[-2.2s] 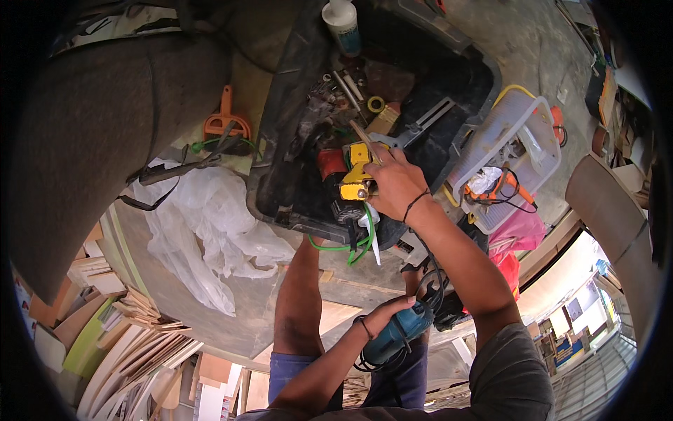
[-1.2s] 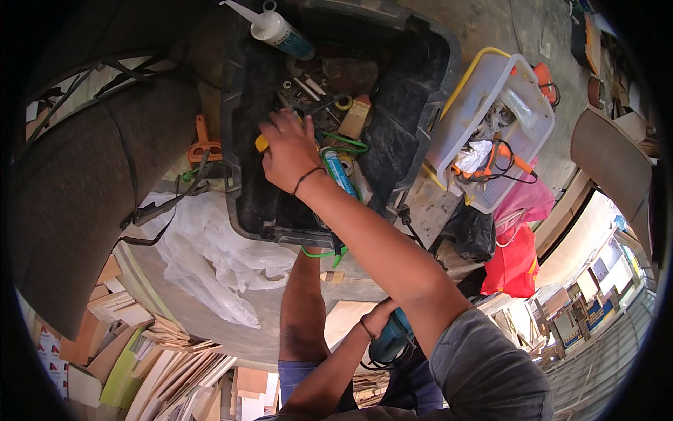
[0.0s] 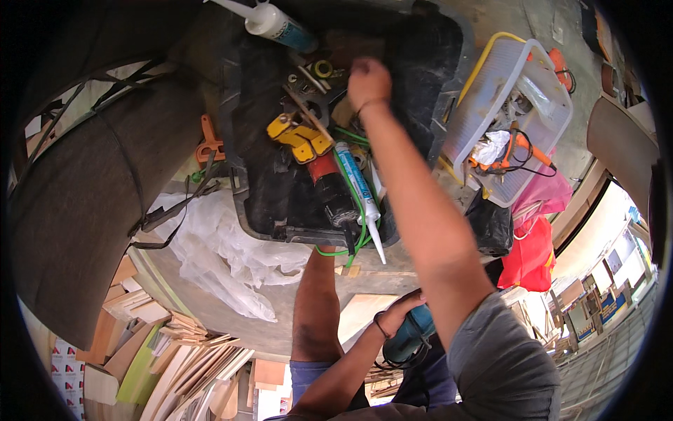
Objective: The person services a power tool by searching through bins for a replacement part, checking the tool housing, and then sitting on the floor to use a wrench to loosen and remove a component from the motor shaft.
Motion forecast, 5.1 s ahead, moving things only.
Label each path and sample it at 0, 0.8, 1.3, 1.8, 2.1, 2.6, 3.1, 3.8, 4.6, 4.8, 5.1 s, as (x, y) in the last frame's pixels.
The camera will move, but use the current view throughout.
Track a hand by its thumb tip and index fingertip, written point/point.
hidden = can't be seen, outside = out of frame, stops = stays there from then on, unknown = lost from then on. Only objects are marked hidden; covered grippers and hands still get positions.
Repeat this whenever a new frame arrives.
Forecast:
teal trim router: (410, 335) (414, 330) (411, 329) (411, 329) (408, 331) (405, 333) (404, 318) (406, 312) (408, 306) stops
green-handled pliers: hidden hidden hidden hidden hidden hidden (399, 154) (502, 258) (485, 270) (482, 268) (480, 257)
reddish sandpaper piece: hidden hidden hidden hidden hidden hidden (345, 96) (432, 212) (472, 181) stops
white and teal sealant tube: (279, 26) (279, 26) (279, 26) (282, 39) (285, 36) (292, 41) stops
left hand: (422, 295)/(435, 294) (421, 298)/(434, 292) (418, 297)/(429, 298) (417, 299)/(429, 292) (417, 299)/(426, 300) (416, 298)/(427, 296) (407, 285)/(413, 282) (404, 279)/(410, 281) (402, 276)/(413, 279) stops
right hand: (357, 65)/(353, 62) (347, 89)/(346, 65) (337, 88)/(339, 75) (340, 80)/(346, 71) (331, 71)/(335, 56) (346, 72)/(346, 67) (359, 171)/(363, 145) (482, 243)/(474, 222) (467, 270)/(467, 269) (467, 269)/(467, 264) (471, 266)/(464, 267)

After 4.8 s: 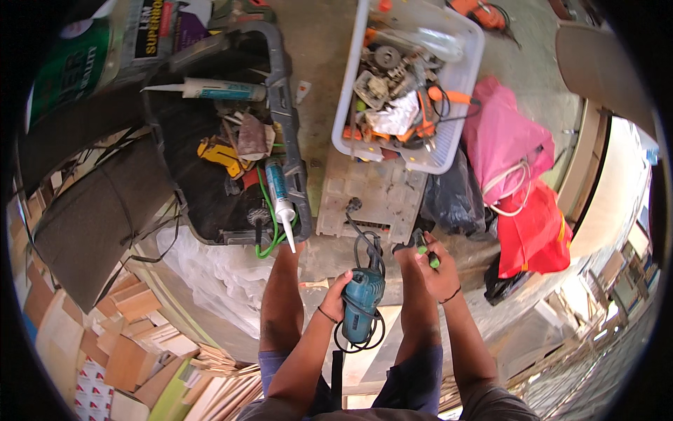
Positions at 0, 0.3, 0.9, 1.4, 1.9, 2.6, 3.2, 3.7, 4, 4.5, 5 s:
teal trim router: (362, 303) (360, 303) (357, 302) (355, 299) (348, 301) (348, 301) (350, 300) (354, 301) (353, 300) (349, 301) (341, 350)
green-handled pliers: (426, 249) (418, 236) (400, 211) (396, 191) stops
rusty flat wrench: hidden hidden hidden hidden hidden hidden hidden (380, 73) (422, 86) (437, 150) (474, 326)
left hand: (347, 270)/(365, 274) (342, 270)/(363, 272) (336, 269)/(360, 272) (332, 268)/(359, 271) (321, 271)/(350, 272) (321, 273)/(348, 273) (326, 272)/(351, 273) (331, 272)/(354, 273) (331, 271)/(355, 272) (320, 272)/(355, 270) (267, 310)/(355, 309)
right hand: (418, 255)/(421, 250) (417, 250)/(413, 253) (414, 230)/(411, 216) (368, 77)/(364, 72) (358, 79)/(357, 74) (358, 77)/(352, 76) (362, 82)/(355, 80) (373, 79)/(368, 73) (413, 85)/(407, 90) (432, 158)/(455, 126) (468, 334)/(472, 311)

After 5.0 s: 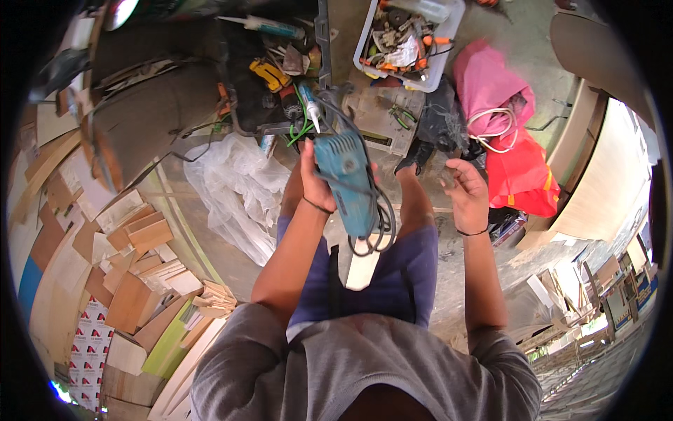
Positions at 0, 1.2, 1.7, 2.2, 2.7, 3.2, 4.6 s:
teal trim router: (348, 181) outside outside (345, 395) (416, 397) (441, 387) (428, 410)
rusty flat wrench: (448, 177) outside outside hidden hidden hidden (461, 420)
left hand: (301, 143)/(361, 145) outside (154, 420)/outside (268, 363)/(313, 342) (343, 347)/(377, 328) (404, 397)/(377, 364) (441, 420)/(425, 399)
right hand: (444, 183)/(444, 164) outside outside (401, 412)/outside (443, 393)/(446, 389) (443, 392)/(447, 380) (477, 420)/(464, 420)

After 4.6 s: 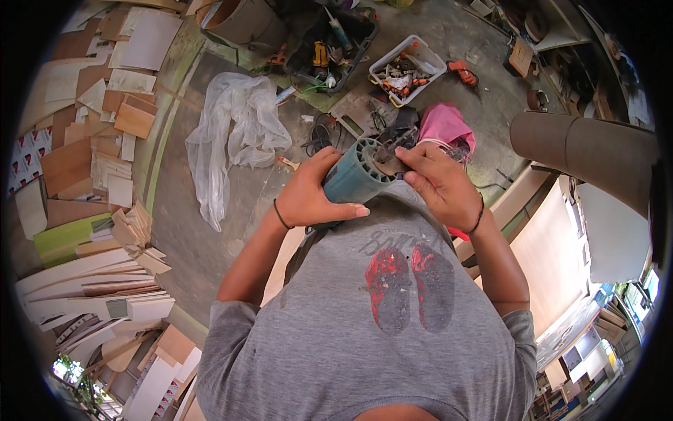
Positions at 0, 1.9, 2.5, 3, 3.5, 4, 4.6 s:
teal trim router: (355, 176) (359, 178) (358, 182) (340, 180) (342, 186) (322, 164) (277, 107)
rusty flat wrench: (393, 160) (404, 178) (400, 178) (399, 184) (370, 141) hidden hidden
left hand: (364, 214)/(354, 166) (370, 207)/(344, 167) (368, 210)/(339, 173) (346, 215)/(343, 168) (335, 225)/(348, 170) (319, 183)/(329, 157) (267, 105)/(301, 94)
right hand: (409, 177)/(396, 148) (413, 206)/(415, 180) (407, 199)/(402, 177) (402, 201)/(403, 172) (361, 161)/(363, 155) (339, 115)/(325, 126) (307, 91)/(304, 110)

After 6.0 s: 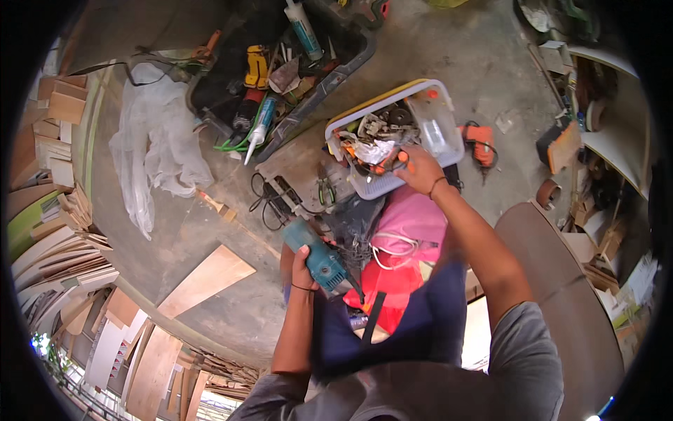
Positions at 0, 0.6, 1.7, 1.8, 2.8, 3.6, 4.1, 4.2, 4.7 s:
teal trim router: (316, 258) (328, 207) (314, 202) (314, 203) (321, 205) (331, 209) stops
crumpled silver foil wrapper: (375, 152) (375, 152) (375, 152) (375, 152) hidden (430, 116) (450, 112) (452, 111) (440, 114)
orange tape ring: hidden hidden hidden hidden hidden (416, 105) (443, 97) (445, 95) (418, 96)
left hand: (301, 247)/(321, 238) (320, 201)/(338, 197) (305, 198)/(324, 191) (304, 198)/(324, 192) (309, 199)/(329, 193) (327, 206)/(341, 200) stops
right hand: (405, 177)/(408, 157) (371, 161)/(369, 128) (308, 100)/(314, 100) (311, 94)/(315, 98) (369, 163)/(378, 125) (418, 130)/(426, 110) (434, 125)/(436, 110) (435, 124)/(439, 106) (443, 126)/(445, 105)

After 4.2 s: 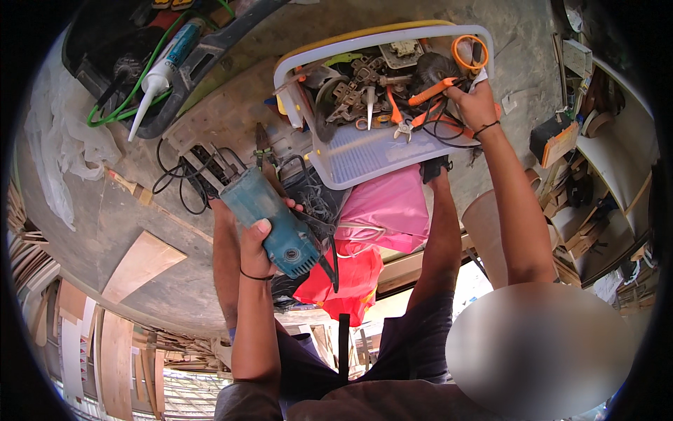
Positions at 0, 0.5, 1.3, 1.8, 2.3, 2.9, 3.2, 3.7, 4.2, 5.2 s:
crumpled silver foil wrapper: (480, 78) (475, 81) (437, 83) (437, 83) (437, 83) (437, 83) (437, 83) (437, 83) hidden hidden
orange tape ring: (470, 53) (442, 43) stops
orange-handled pliers: (405, 119) (405, 119) (405, 119) (405, 119) (405, 119) (406, 91) (405, 104) hidden hidden hidden
lime-green handled screwdriver: hidden hidden (354, 123) (363, 110) (373, 97) (415, 98) (415, 98) (427, 93) (433, 89) (438, 86)
left hand: (263, 223)/(284, 199) (259, 225)/(279, 200) (268, 227)/(282, 200) (269, 226)/(282, 199) (268, 227)/(280, 199) (276, 226)/(283, 198) stops
right hand: (446, 88)/(455, 64) (471, 99)/(484, 69) (364, 134)/(351, 114) (320, 120)/(305, 79) (350, 150)/(346, 134) (353, 135)/(337, 118) (348, 134)/(333, 126) (395, 140)/(381, 136) (424, 143)/(405, 142) (432, 146)/(411, 136)

